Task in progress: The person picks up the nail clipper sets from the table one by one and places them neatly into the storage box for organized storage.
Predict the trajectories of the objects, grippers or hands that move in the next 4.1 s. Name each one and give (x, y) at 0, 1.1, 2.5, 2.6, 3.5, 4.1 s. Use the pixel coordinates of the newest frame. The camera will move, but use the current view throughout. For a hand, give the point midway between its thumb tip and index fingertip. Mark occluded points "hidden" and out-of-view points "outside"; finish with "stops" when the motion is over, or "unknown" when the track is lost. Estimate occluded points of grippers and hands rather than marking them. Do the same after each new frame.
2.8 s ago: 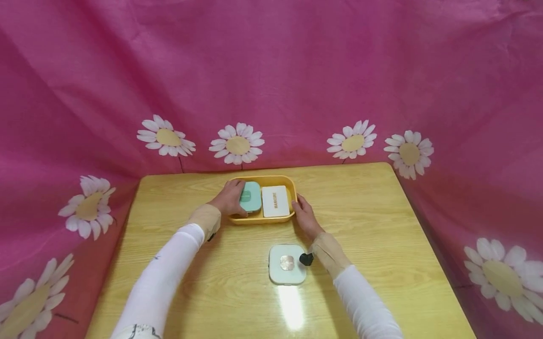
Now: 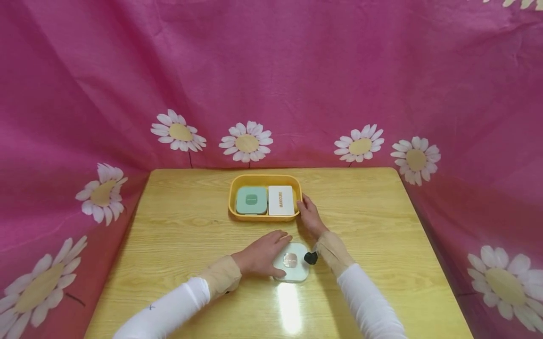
whitish rounded nail clipper case with copper emblem: (290, 261) (291, 262) (289, 263) (288, 262) (280, 249) (275, 235)
left hand: (291, 251) (297, 259) (293, 258) (293, 258) (285, 246) (281, 232)

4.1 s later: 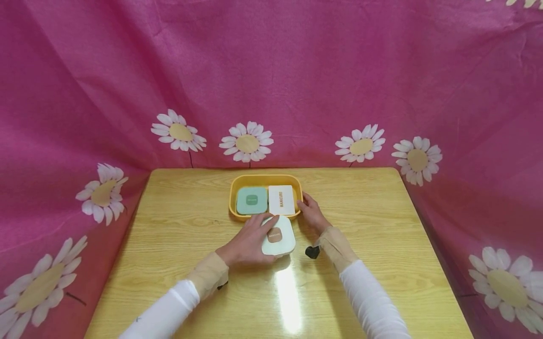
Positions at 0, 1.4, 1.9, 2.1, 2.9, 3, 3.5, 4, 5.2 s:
whitish rounded nail clipper case with copper emblem: (275, 235) (275, 196) (278, 195) (277, 197) (283, 197) stops
left hand: (281, 233) (280, 195) (283, 195) (281, 196) (288, 197) stops

